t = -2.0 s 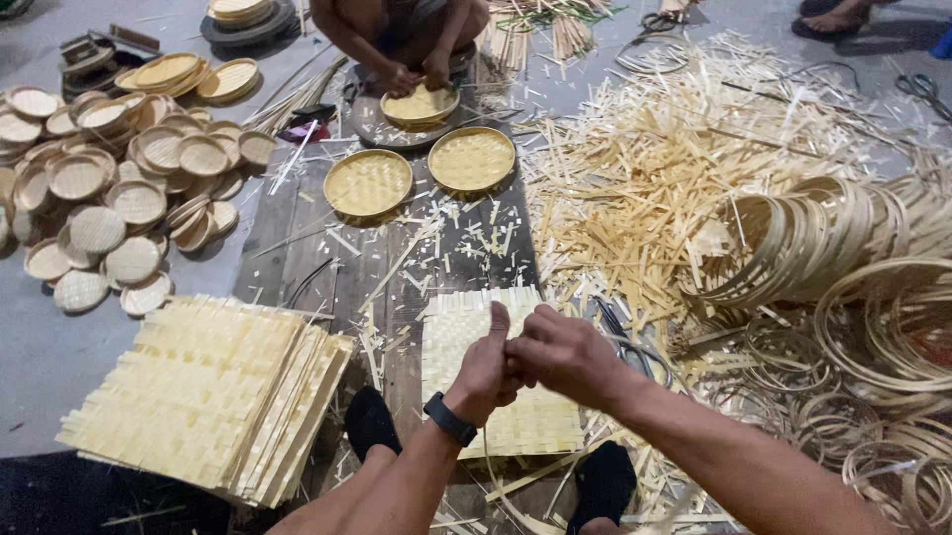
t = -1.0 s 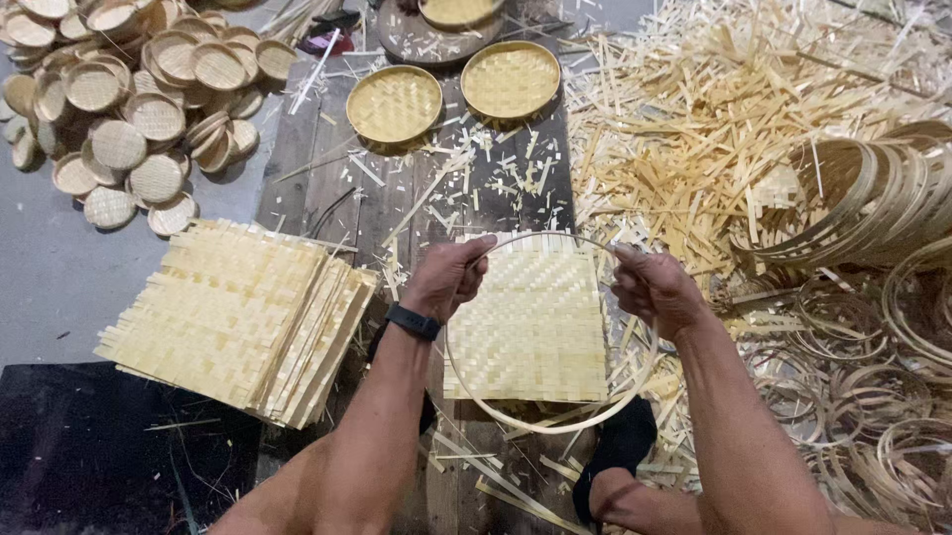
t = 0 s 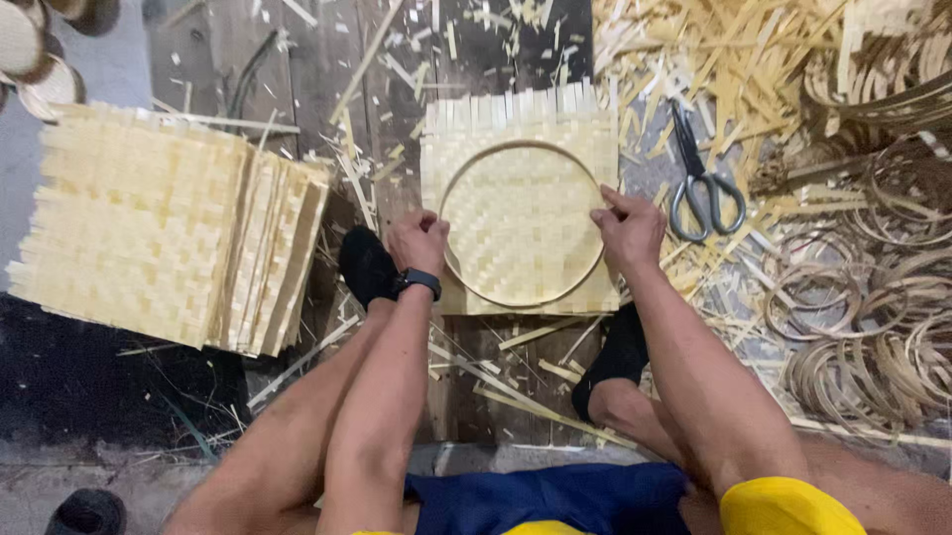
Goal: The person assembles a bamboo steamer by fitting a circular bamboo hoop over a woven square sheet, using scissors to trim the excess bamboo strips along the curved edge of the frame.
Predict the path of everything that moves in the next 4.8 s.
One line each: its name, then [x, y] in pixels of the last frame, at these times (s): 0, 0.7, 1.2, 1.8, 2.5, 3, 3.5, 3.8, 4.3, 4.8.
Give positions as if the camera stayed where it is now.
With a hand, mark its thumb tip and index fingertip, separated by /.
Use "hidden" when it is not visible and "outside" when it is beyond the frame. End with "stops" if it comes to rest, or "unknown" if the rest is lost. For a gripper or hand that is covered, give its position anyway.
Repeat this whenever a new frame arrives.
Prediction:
bamboo hoop: [522, 223] [526, 220] [519, 223] [538, 232] [529, 233] [529, 243] [526, 254] [524, 266] [517, 260] [518, 259]
woven bamboo sheet: [521, 205] [521, 205] [521, 205] [533, 222] [526, 230] [528, 243] [526, 254] [525, 266] [519, 262] [517, 256]
left hand: [441, 224]/[434, 219] [446, 224]/[439, 219] [445, 225]/[438, 222] [513, 156]/[513, 152] [512, 158]/[513, 158] [519, 152]/[512, 166] [518, 157]/[502, 181] [483, 150]/[480, 150] [447, 188]/[457, 220] [476, 197]/[454, 199]
right hand: [596, 214]/[606, 188] [600, 208]/[612, 199] [595, 204]/[607, 197] [493, 313]/[488, 256] [532, 197]/[531, 180] [559, 162]/[562, 159] [563, 171]/[563, 188] [490, 166]/[485, 176] [452, 170]/[476, 186] [656, 215]/[670, 191]

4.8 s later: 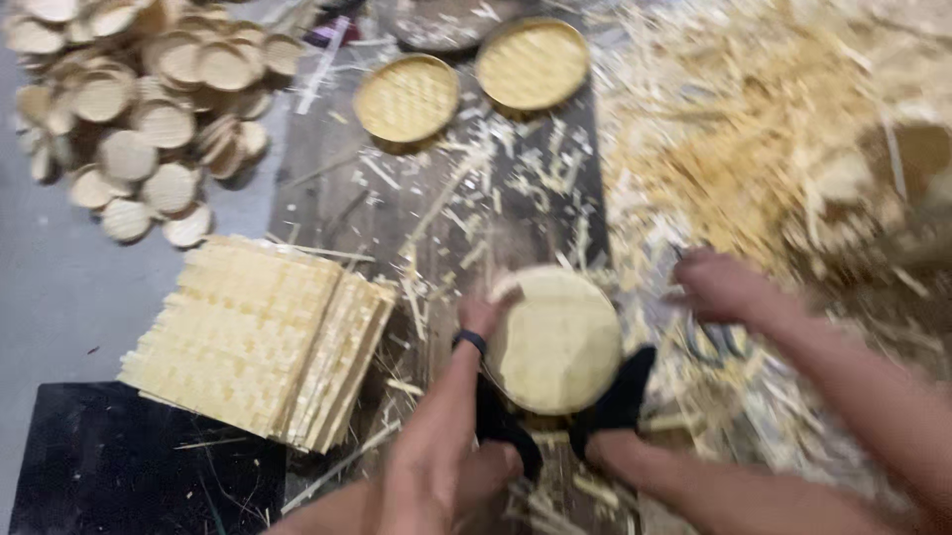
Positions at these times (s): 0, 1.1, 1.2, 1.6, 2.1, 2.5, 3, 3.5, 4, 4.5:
bamboo hoop: [552, 340] [548, 328] [553, 321] [556, 331] [565, 336] [565, 340] [560, 344] [563, 342] [564, 349] [562, 354]
woven bamboo sheet: [552, 340] [549, 321] [554, 317] [557, 328] [566, 332] [566, 337] [561, 341] [564, 341] [565, 347] [563, 353]
round wooden mold: hidden [548, 325] [555, 320] [557, 330] [565, 333] [567, 338] [561, 344] [563, 342] [564, 348] [561, 355]
large scissors: [705, 320] [691, 354] [697, 359] [652, 365] [630, 326] [625, 321] [638, 333] [657, 333] [625, 321] [623, 329]
left hand: [517, 286]/[499, 290] [572, 351]/[550, 288] [577, 347]/[560, 286] [591, 344]/[523, 299] [596, 352]/[534, 302] [589, 366]/[542, 300] [580, 381]/[550, 304] [587, 376]/[568, 310] [577, 388]/[577, 322] [568, 392]/[587, 329]
right hand: [665, 303]/[677, 285] [683, 388]/[698, 385] [679, 384]/[700, 393] [642, 377]/[662, 376] [631, 343]/[659, 339] [647, 339]/[657, 335] [658, 332]/[666, 343] [671, 337]/[678, 337] [650, 336]/[654, 326] [652, 342]/[657, 342]

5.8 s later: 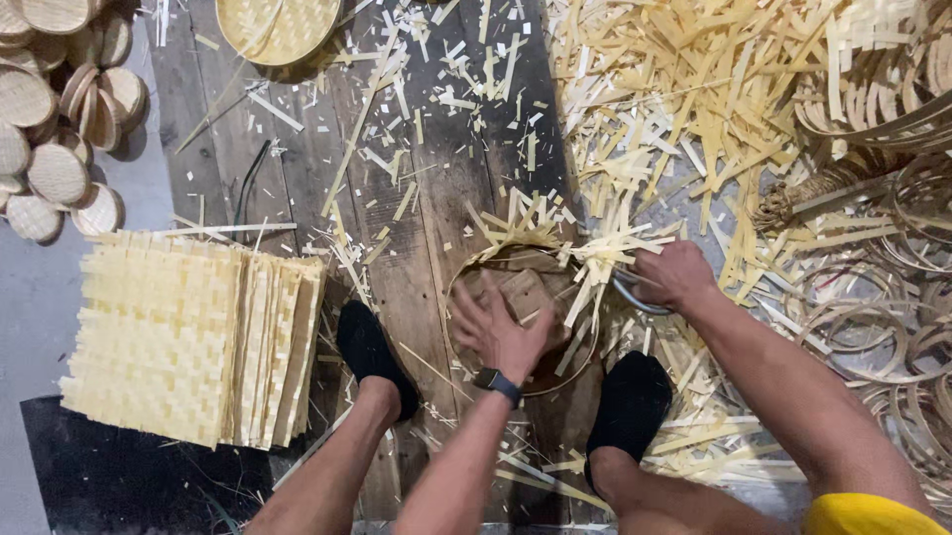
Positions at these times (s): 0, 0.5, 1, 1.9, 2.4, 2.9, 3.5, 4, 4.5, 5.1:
bamboo hoop: [522, 318] [517, 318] [518, 320] [507, 327] [509, 315] [510, 318] [529, 321] [525, 322] [509, 334] [498, 309]
round wooden mold: [522, 315] [522, 315] [527, 317] [520, 329] [518, 314] [518, 319] [530, 329] [535, 324] [536, 323] [533, 290]
large scissors: [619, 272] [610, 263] [588, 256] [587, 266] [659, 245] [635, 240] [680, 234] stops
left hand: [560, 312]/[502, 260] [567, 333]/[527, 269] [569, 359]/[550, 280] [520, 373]/[567, 327] [559, 311]/[504, 268] [542, 309]/[499, 272] [548, 250]/[535, 244] [465, 308]/[459, 310] [462, 311]/[462, 310] [487, 344]/[490, 346]
right hand: [640, 279]/[654, 274] [624, 267]/[650, 260] [627, 249]/[636, 244] [616, 273]/[623, 254] [657, 256]/[686, 269] [640, 255]/[660, 242] [594, 297]/[604, 298] [600, 316]/[607, 314] [609, 319]/[607, 319] [597, 321]/[612, 332]

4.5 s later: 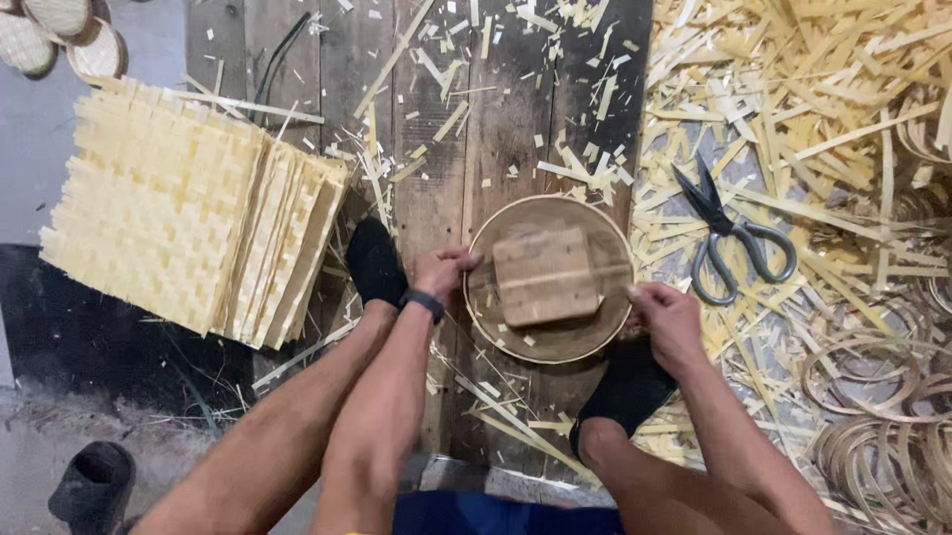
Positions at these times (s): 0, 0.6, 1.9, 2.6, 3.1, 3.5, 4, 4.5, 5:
bamboo hoop: [549, 278] [550, 245] [552, 203] outside stops
woven bamboo sheet: hidden hidden [552, 206] outside stops
round wooden mold: [547, 276] [553, 244] [741, 255] [561, 214] [555, 220] [555, 220] [555, 220] [555, 220] hidden
woven bamboo sheet: hidden hidden [165, 213] [165, 213] [167, 217] [136, 212] [161, 215] [9, 218] [561, 217]
left hand: [476, 247]/[474, 247] [495, 286]/[497, 289] [511, 259]/[509, 246] [473, 193]/[471, 191] [269, 253]/[217, 248] [217, 251]/[215, 259] [232, 249]/[235, 241] [47, 222]/[41, 199] [541, 345]/[556, 295]
right hand: [630, 288]/[625, 288] [615, 288]/[623, 302] [768, 302]/[762, 259] [640, 251]/[636, 233] [637, 290]/[624, 287] [640, 289]/[626, 288] [633, 286]/[621, 286] [645, 284]/[632, 283] [643, 248]/[653, 250]

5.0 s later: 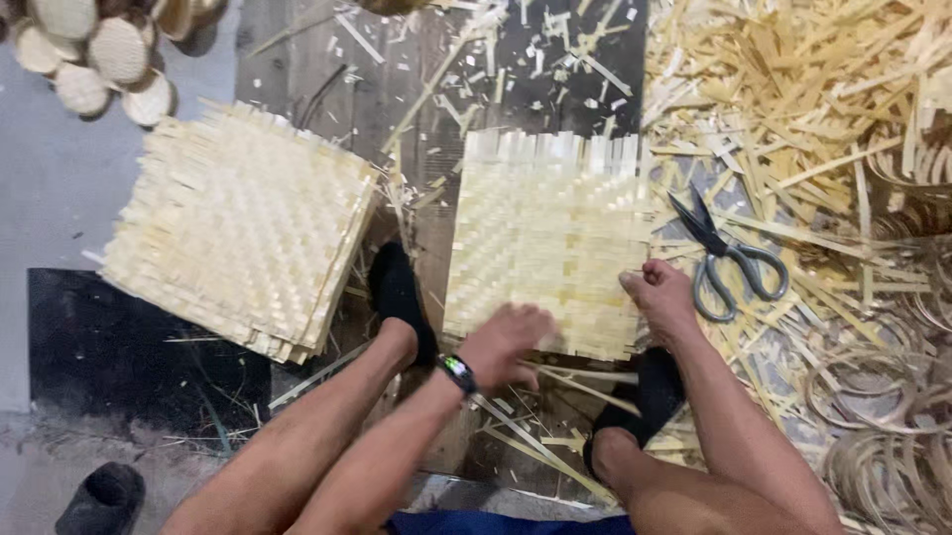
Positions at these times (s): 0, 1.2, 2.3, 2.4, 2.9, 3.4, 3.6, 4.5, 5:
bamboo hoop: hidden hidden outside outside outside [714, 250] [665, 292] [611, 271] [608, 394]
left hand: [532, 367]/[545, 317] [448, 265]/[414, 244] [436, 256]/[402, 243] [445, 254]/[412, 237] [656, 234]/[643, 208] [542, 196]/[558, 221] [545, 210]/[539, 245] [508, 226]/[534, 214] [516, 197]/[522, 278]
right hand: [623, 277]/[632, 280] outside outside outside outside [878, 178]/[876, 119] [674, 204]/[730, 127] [586, 255]/[603, 194] [525, 274]/[548, 280]

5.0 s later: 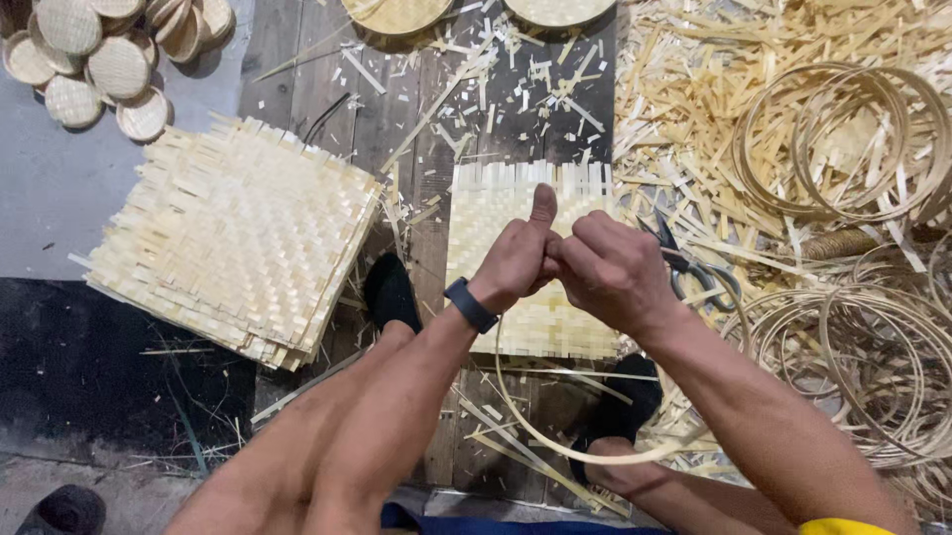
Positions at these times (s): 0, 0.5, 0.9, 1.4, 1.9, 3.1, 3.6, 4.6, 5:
bamboo hoop: [617, 354] [559, 206] [569, 229] [537, 253] [534, 259] [530, 267] [535, 266] [533, 270] [527, 284]
left hand: [539, 193]/[536, 264] [450, 187]/[467, 202] [454, 183]/[462, 214] [457, 245]/[446, 242] [460, 264]/[452, 254] [458, 278]/[451, 269] [511, 213]/[506, 205] [533, 203]/[527, 209] [523, 208]/[508, 228]
right hand: [548, 254]/[569, 257] [674, 180]/[643, 195] [694, 195]/[669, 217] [612, 249]/[619, 235] [603, 258]/[610, 248] [601, 263]/[609, 259] [500, 323]/[515, 269] [549, 208]/[548, 199] [564, 204]/[560, 221]

